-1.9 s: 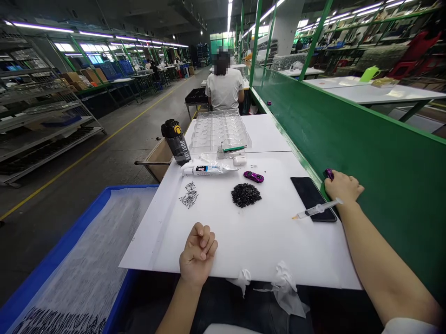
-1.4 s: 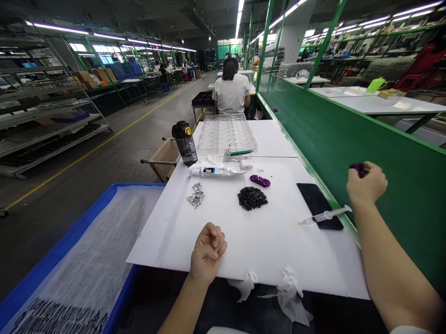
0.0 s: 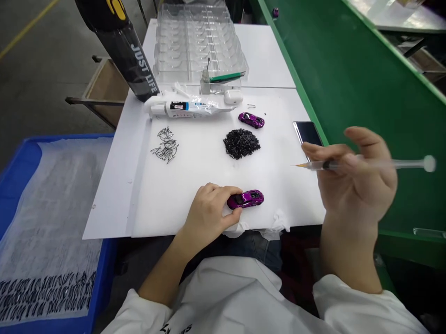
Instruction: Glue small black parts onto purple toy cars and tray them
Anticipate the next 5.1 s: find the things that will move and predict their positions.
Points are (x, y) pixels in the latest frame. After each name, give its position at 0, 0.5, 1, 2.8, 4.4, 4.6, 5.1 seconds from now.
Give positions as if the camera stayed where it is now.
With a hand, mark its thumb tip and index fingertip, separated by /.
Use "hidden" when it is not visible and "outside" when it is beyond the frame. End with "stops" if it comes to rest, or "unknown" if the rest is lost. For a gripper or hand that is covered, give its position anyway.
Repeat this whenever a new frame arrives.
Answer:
glue syringe: (362, 165) (324, 200) (317, 203) (318, 209) hidden (311, 150) (311, 150)
right hand: (350, 152)/(348, 136) (377, 203)/(308, 214) (363, 205)/(298, 218) (328, 218)/(311, 229) unknown

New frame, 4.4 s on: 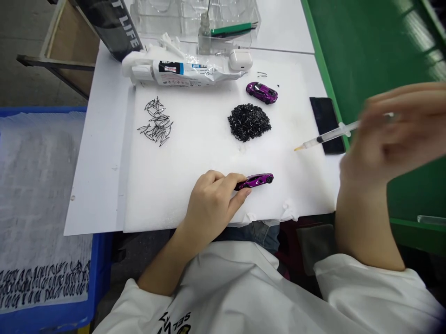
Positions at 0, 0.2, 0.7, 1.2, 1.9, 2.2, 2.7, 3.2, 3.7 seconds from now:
purple toy car: (254, 182) (253, 182) (253, 182) (254, 182) (253, 180) (253, 180) (253, 180) (254, 181) (255, 195)
left hand: (248, 189)/(244, 181) (247, 189)/(244, 182) (248, 189)/(244, 181) (248, 189)/(244, 182) (245, 188)/(244, 179) (243, 188)/(244, 178) (243, 188)/(244, 179) (243, 188)/(244, 180) (248, 217)/(252, 207)

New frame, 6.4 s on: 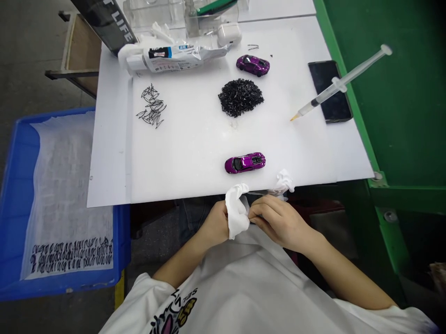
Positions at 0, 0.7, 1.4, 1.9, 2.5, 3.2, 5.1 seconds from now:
purple toy car: (245, 163) (245, 163) (246, 155) (249, 155) (249, 156) (245, 161) outside
crumpled white tissue: (237, 210) (239, 190) stops
thin black trim piece: hidden (277, 164) (249, 146) (245, 153) (246, 156) hidden hidden
right hand: (253, 214)/(251, 218) (286, 162)/(287, 163) (258, 144)/(256, 147) (268, 132)/(260, 141) (268, 134)/(259, 144) (262, 156)/(257, 149) outside

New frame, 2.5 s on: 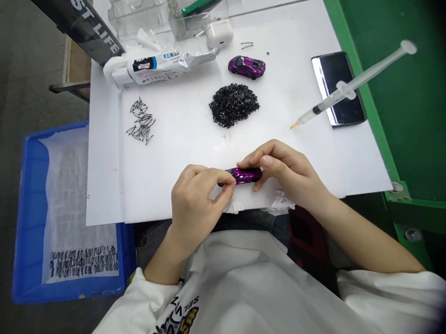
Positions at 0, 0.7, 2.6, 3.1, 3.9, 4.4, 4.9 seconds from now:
purple toy car: (241, 176) (238, 179) hidden outside hidden hidden hidden
purple toy car: hidden hidden outside outside outside outside (407, 12)
left hand: (225, 180)/(232, 184) (230, 187)/(231, 167) unknown
right hand: (259, 157)/(251, 165) (255, 178)/(249, 171) unknown

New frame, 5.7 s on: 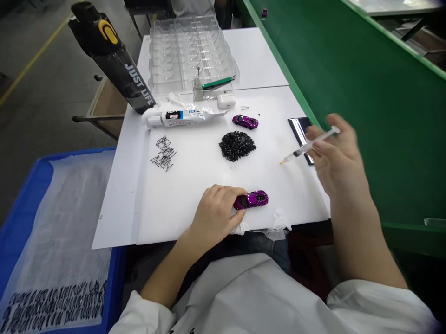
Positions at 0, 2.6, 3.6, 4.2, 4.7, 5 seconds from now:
purple toy car: (251, 199) (245, 191) stops
glue syringe: hidden (309, 200) (300, 202) (313, 148) stops
left hand: (240, 207)/(245, 196) (242, 197)/(239, 192) stops

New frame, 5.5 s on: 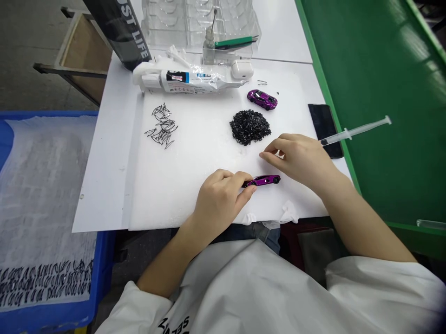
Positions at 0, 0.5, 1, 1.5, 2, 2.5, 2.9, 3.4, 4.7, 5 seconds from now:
purple toy car: (261, 181) (261, 180) (260, 181) (261, 181) (259, 181) (259, 179) (262, 182) (256, 181) (262, 194) (251, 195)
left hand: (253, 185)/(251, 180) (252, 186)/(251, 181) (251, 184)/(250, 180) (251, 184)/(251, 180) (250, 184)/(250, 180) (251, 185)/(250, 181) (251, 186)/(250, 181) (250, 185)/(250, 181) (253, 205)/(257, 194) (228, 247)/(231, 250)
right hand: (265, 151)/(267, 156) (270, 154)/(265, 157) (267, 182)/(264, 185) (265, 184)/(259, 187) (262, 184)/(257, 187) (272, 175)/(269, 177) (259, 178)/(257, 179) (262, 184)/(260, 185) (164, 146)/(180, 143) (167, 144)/(173, 144)

